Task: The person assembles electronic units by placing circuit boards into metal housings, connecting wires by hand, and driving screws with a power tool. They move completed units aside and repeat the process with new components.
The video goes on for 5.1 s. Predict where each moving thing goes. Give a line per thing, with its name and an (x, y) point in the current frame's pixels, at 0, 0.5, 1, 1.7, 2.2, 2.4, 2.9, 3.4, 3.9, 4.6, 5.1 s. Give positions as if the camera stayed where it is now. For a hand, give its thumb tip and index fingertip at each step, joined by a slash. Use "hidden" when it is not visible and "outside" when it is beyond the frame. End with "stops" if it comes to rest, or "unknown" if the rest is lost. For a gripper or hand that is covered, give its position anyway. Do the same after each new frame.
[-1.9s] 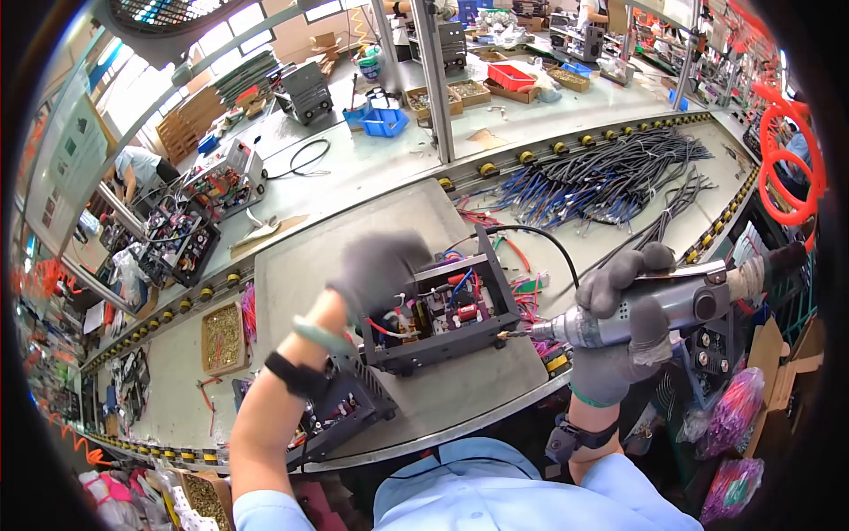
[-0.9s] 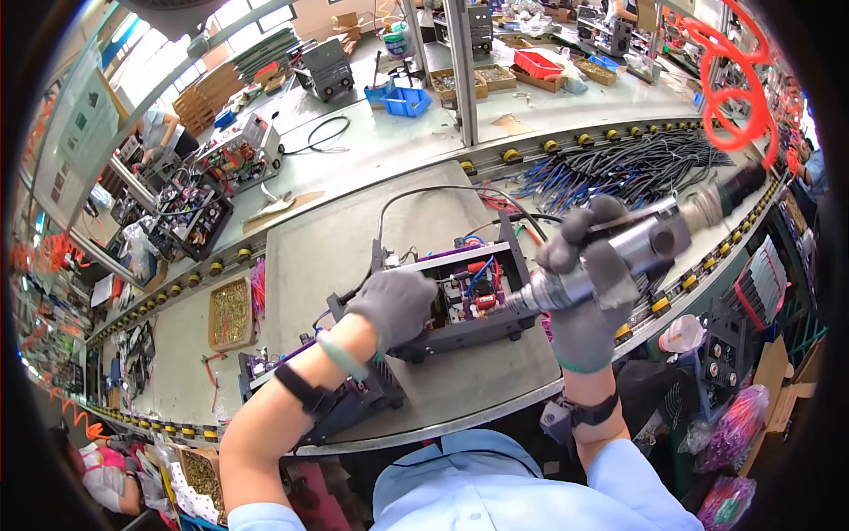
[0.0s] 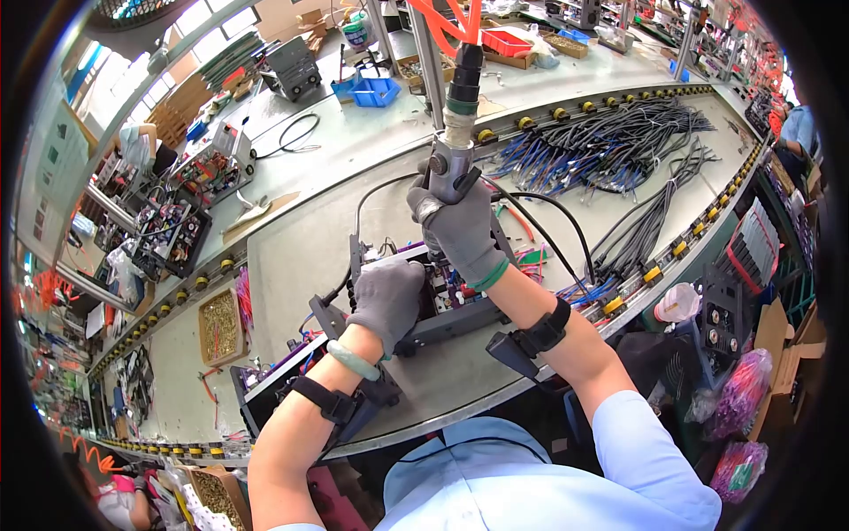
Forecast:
silver pneumatic screwdriver with orange hose: (451, 166) (403, 190) (428, 171) (529, 297) (526, 328) (549, 328) (603, 271) (547, 236) (468, 266) (433, 251) (469, 211)
left hand: (405, 290)/(410, 283) (410, 283)/(412, 273) (358, 349)/(375, 333) (375, 345)/(407, 342) (365, 342)/(406, 351) (378, 339)/(420, 341) (410, 297)/(404, 297) (417, 315)/(417, 319) (420, 312)/(417, 312) (421, 313)/(420, 306) (378, 331)/(372, 332)
right hand: (412, 193)/(421, 175) (382, 222)/(385, 198) (387, 207)/(392, 185) (500, 328)/(476, 232) (484, 359)/(469, 246) (492, 377)/(482, 253) (551, 289)/(559, 203) (487, 254)/(493, 207) (413, 294)/(412, 267) (398, 290)/(396, 249) (438, 249)/(436, 214)

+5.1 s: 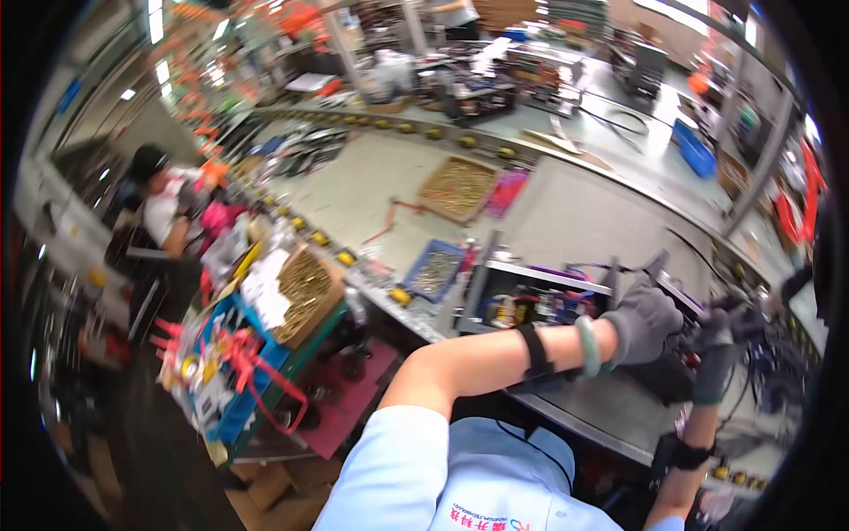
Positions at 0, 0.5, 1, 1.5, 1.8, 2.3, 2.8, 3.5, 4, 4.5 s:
silver pneumatic screwdriver with orange hose: (743, 316) (709, 277) (624, 212) (607, 192) (582, 188) (586, 218) (599, 227) (535, 163) (499, 167) (550, 165)
left hand: (662, 328)/(656, 325) (327, 286)/(321, 284) (433, 274)/(434, 273) (430, 267)/(431, 268) (421, 239)/(438, 239) (445, 248)/(464, 248) (456, 242)/(478, 247) (458, 272)/(466, 285) (451, 262)/(458, 270) (437, 282)/(441, 267)
right hand: (713, 318)/(725, 297) (685, 289)/(695, 221) (562, 248)/(587, 187) (541, 208)/(559, 168) (528, 194)/(547, 148) (517, 223)/(544, 169) (514, 236)/(554, 176) (484, 182)/(493, 158) (461, 192)/(471, 175) (491, 208)/(494, 182)

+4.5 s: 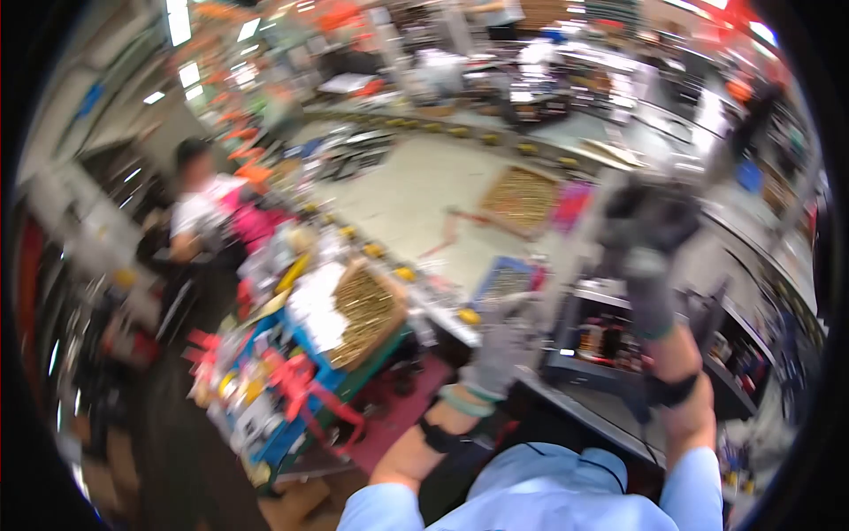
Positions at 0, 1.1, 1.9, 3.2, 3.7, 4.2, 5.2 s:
silver pneumatic screwdriver with orange hose: (670, 206) (788, 370) hidden (773, 236) hidden (767, 400) (738, 407)
left hand: (532, 315)/(534, 298) (736, 319)/(730, 352) (736, 331)/(737, 342) (723, 339)/(711, 311) (719, 338)/(714, 301) (702, 385)/(721, 353) (751, 362)/(752, 346)

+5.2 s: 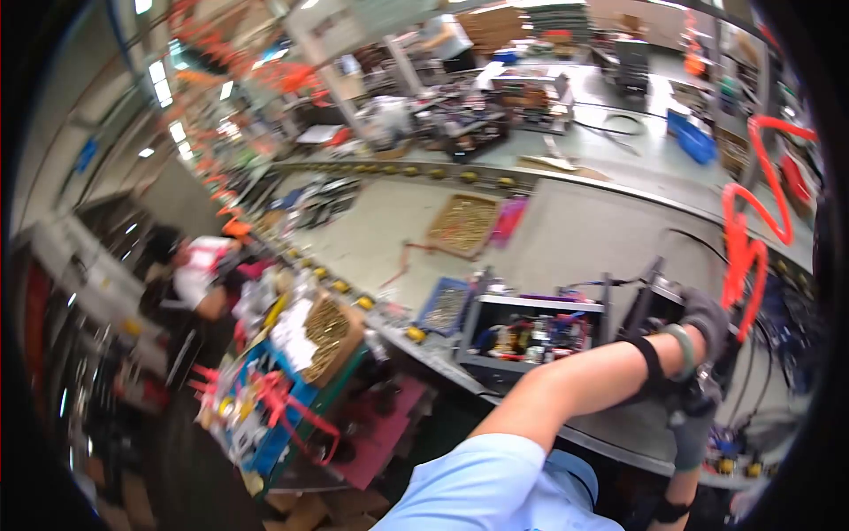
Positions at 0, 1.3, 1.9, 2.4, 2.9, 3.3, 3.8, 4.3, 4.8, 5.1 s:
silver pneumatic screwdriver with orange hose: (700, 390) (710, 375) (698, 374) (703, 368) (700, 371) (656, 395) (663, 300) (661, 354) (709, 232) (703, 250)
black metal housing with circuit boards: (657, 319) (657, 319) (657, 319) (657, 319) (657, 319) (657, 319) (691, 267) (711, 291) (689, 316) (686, 325)
black metal housing with circuit boards: (533, 335) (533, 335) (533, 335) (545, 336) (548, 336) (561, 339) (565, 255) (566, 262) (561, 293) (565, 295)
left hand: (713, 339)/(713, 322) (701, 321)/(703, 302) (560, 293)/(567, 269) (566, 304)/(565, 283) (551, 321)/(545, 299) (542, 357)/(552, 316) (543, 257)/(547, 251) (535, 313)/(542, 291) (571, 243)/(562, 233) (579, 247)/(561, 254)
right hand: (670, 409)/(700, 380) (684, 393)/(707, 365) (669, 388)/(688, 366) (676, 391)/(687, 360) (674, 390)/(686, 361) (663, 416)/(669, 382) (678, 315)/(683, 297) (674, 363)/(676, 338) (708, 252)/(705, 243) (702, 268)/(701, 263)

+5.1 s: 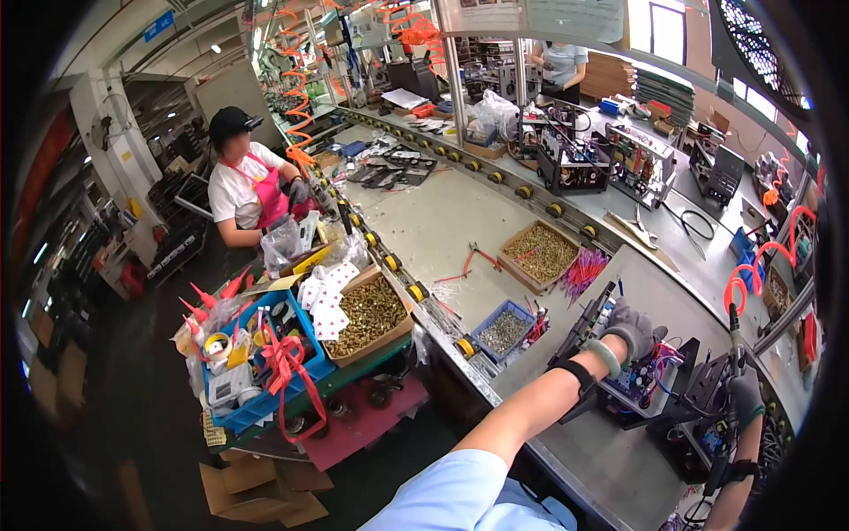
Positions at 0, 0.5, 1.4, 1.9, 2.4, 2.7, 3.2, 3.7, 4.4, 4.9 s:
silver pneumatic screwdriver with orange hose: (738, 369) (697, 458) (718, 459) (700, 479) (666, 481) (673, 469) (670, 469) (674, 479) (729, 460) (715, 460)
black metal housing with circuit boards: (700, 425) (679, 454) (718, 403) stops
black metal housing with circuit boards: (624, 365) (592, 416) (619, 375) stops
left hand: (663, 331)/(640, 329) (606, 450)/(613, 407) (562, 341)/(567, 312) (521, 345)/(517, 336) (506, 338)/(507, 336) (501, 328)/(499, 329) (505, 324)/(498, 327) (500, 344)/(510, 343) (608, 421)/(617, 425) (608, 414)/(618, 413)
right hand: (731, 384)/(732, 380) (682, 464)/(698, 450) (692, 468)/(712, 453) (670, 473)/(694, 457) (639, 474)/(665, 459) (650, 463)/(666, 450) (644, 459)/(662, 445) (642, 469)/(656, 451) (718, 471)/(739, 420) (711, 457)/(723, 418)

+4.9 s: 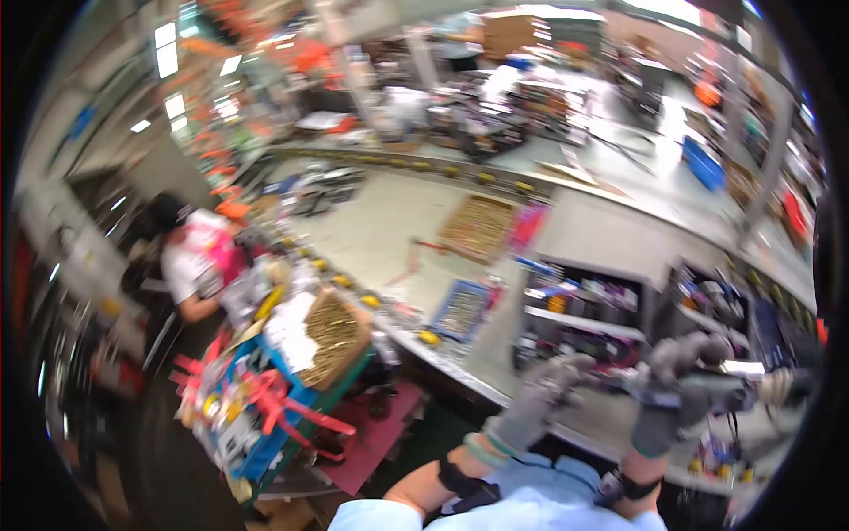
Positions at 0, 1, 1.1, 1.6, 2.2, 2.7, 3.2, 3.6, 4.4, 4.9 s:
silver pneumatic screwdriver with orange hose: (703, 390) (678, 413) (681, 415) (672, 381) (574, 215) (569, 220) (533, 221) (540, 222) (623, 345) (592, 351)
left hand: (570, 365)/(586, 361) (561, 351)/(579, 370) (560, 353)/(577, 372) (544, 357)/(562, 362) (522, 330)/(502, 313) (534, 325)/(516, 319) (536, 322)/(525, 312) (535, 323)/(525, 310) (495, 367)/(497, 345) (510, 377)/(519, 360)
right hand: (693, 390)/(700, 339) (659, 434)/(655, 366) (668, 440)/(664, 366) (643, 397)/(661, 324) (533, 233)/(539, 205) (528, 238)/(536, 211) (504, 246)/(509, 228) (505, 246)/(515, 230) (574, 369)/(592, 292) (546, 374)/(564, 309)

